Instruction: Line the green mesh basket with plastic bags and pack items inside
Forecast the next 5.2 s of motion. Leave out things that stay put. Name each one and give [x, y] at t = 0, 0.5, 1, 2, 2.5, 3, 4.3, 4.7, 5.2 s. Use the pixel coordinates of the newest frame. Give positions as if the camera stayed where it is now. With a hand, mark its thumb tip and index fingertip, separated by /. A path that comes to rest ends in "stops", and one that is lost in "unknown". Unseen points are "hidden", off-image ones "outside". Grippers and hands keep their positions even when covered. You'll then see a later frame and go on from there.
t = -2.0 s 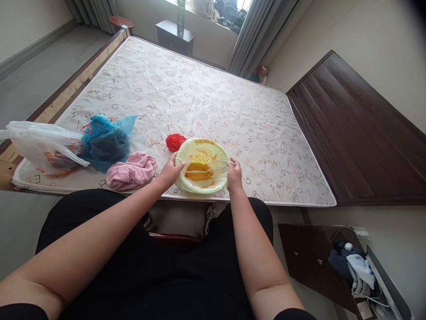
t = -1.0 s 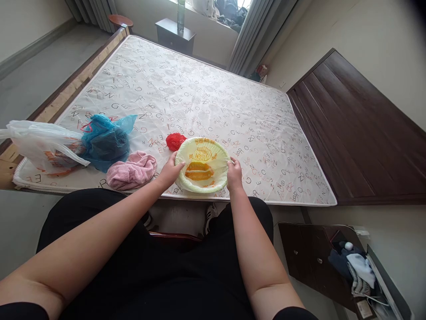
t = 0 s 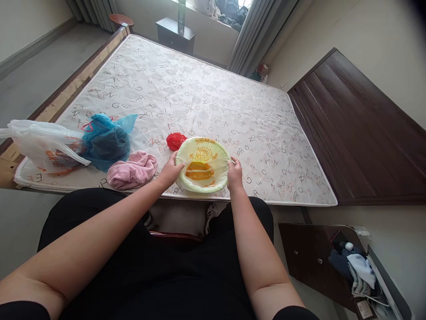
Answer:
green mesh basket: [202, 165] [202, 165] [202, 166] [200, 175] [202, 179] [203, 178] [203, 176] stops
white plastic bag with orange print: [202, 164] [202, 165] [202, 165] [200, 174] [201, 179] [202, 179] [203, 175] stops
left hand: [184, 164]/[181, 151] [183, 165]/[180, 151] [182, 165]/[181, 151] [184, 165]/[185, 153] [182, 170]/[189, 157] stops
right hand: [229, 161]/[229, 157] [229, 161]/[230, 157] [229, 161]/[230, 157] [219, 166]/[223, 176] unknown

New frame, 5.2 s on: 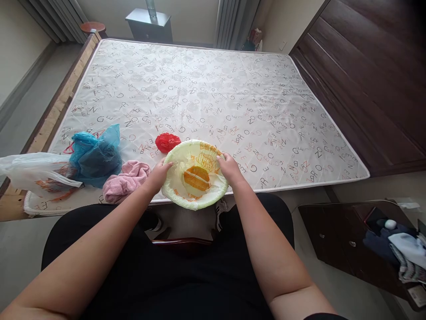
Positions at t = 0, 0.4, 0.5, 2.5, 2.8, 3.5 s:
crumpled red plastic bag: [168, 142] [168, 142] [168, 142] [155, 144] [134, 131] [183, 179]
left hand: [174, 163]/[176, 159] [174, 163]/[175, 159] [174, 163]/[175, 159] [152, 147]/[154, 146] [125, 138]/[123, 132] [149, 158]/[149, 151]

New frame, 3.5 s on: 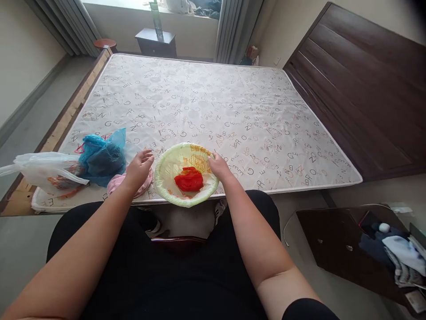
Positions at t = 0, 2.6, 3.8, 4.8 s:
green mesh basket: hidden [185, 165] [187, 184] [186, 192]
white plastic bag with orange print: hidden [185, 163] [186, 183] [185, 190]
left hand: [154, 157]/[153, 152] [159, 155]/[163, 153] [168, 159]/[169, 160] [171, 166]/[172, 164]

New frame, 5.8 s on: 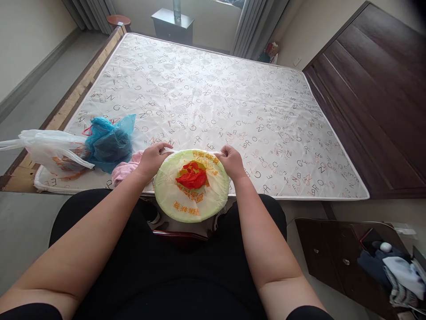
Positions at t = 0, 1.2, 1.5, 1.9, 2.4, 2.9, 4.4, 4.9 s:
green mesh basket: [192, 187] [195, 177] [196, 177] [194, 177] [195, 177] [201, 159] [201, 159] [201, 162]
white plastic bag with orange print: [192, 185] [195, 176] [196, 176] [194, 175] [196, 173] [201, 153] [202, 154] [201, 159]
right hand: [216, 155]/[225, 158] [225, 148]/[226, 151] [220, 147]/[221, 146] [218, 147]/[220, 147] [232, 144]/[229, 149] [230, 150]/[232, 150] unknown

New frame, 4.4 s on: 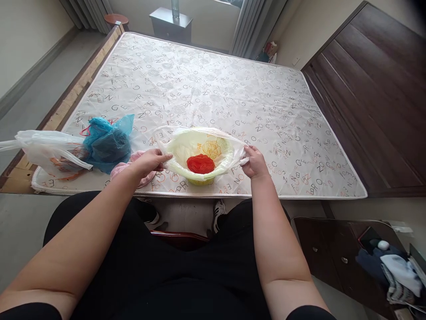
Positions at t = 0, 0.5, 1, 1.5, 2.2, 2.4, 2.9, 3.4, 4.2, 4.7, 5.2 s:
green mesh basket: [201, 160] [201, 163] [200, 162] [201, 151] [202, 149] [200, 149] [197, 150] stops
white plastic bag with orange print: [202, 154] [201, 159] [200, 158] [199, 146] [201, 143] [199, 146] [197, 148] [199, 145] [193, 139] [201, 145] [190, 147]
left hand: [175, 156]/[168, 157] [168, 151]/[166, 156] [173, 180]/[174, 172] [177, 154]/[174, 154] [176, 156]/[176, 156] [180, 156]/[180, 157] [175, 154]/[178, 156] [182, 161]/[183, 160] [152, 141]/[148, 140] [143, 133]/[151, 131] [154, 139]/[162, 143]

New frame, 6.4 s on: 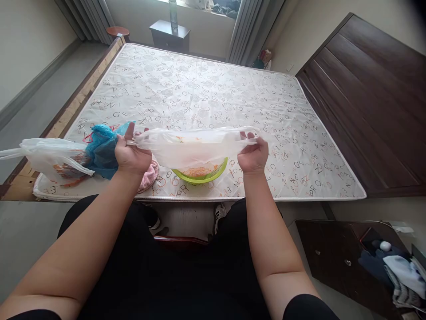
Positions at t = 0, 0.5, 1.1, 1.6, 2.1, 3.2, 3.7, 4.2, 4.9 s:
white plastic bag with orange print: [196, 150] [196, 156] [198, 177] [198, 180] [201, 178] [196, 186] [200, 177] [191, 171] [199, 177]
left hand: [114, 132]/[133, 125] [124, 136]/[139, 131] [185, 160]/[188, 168] [195, 165]/[187, 183] [200, 169]/[198, 167] [203, 172]/[206, 163] [202, 168]/[199, 166] [193, 158]/[190, 158] [194, 172]/[198, 174]
right hand: [259, 135]/[248, 136] [259, 135]/[247, 136] [195, 163]/[190, 150] [191, 164]/[186, 156] [202, 153]/[205, 153] [188, 162]/[179, 160] [205, 155]/[206, 159] [192, 166]/[191, 169] [199, 161]/[195, 163]

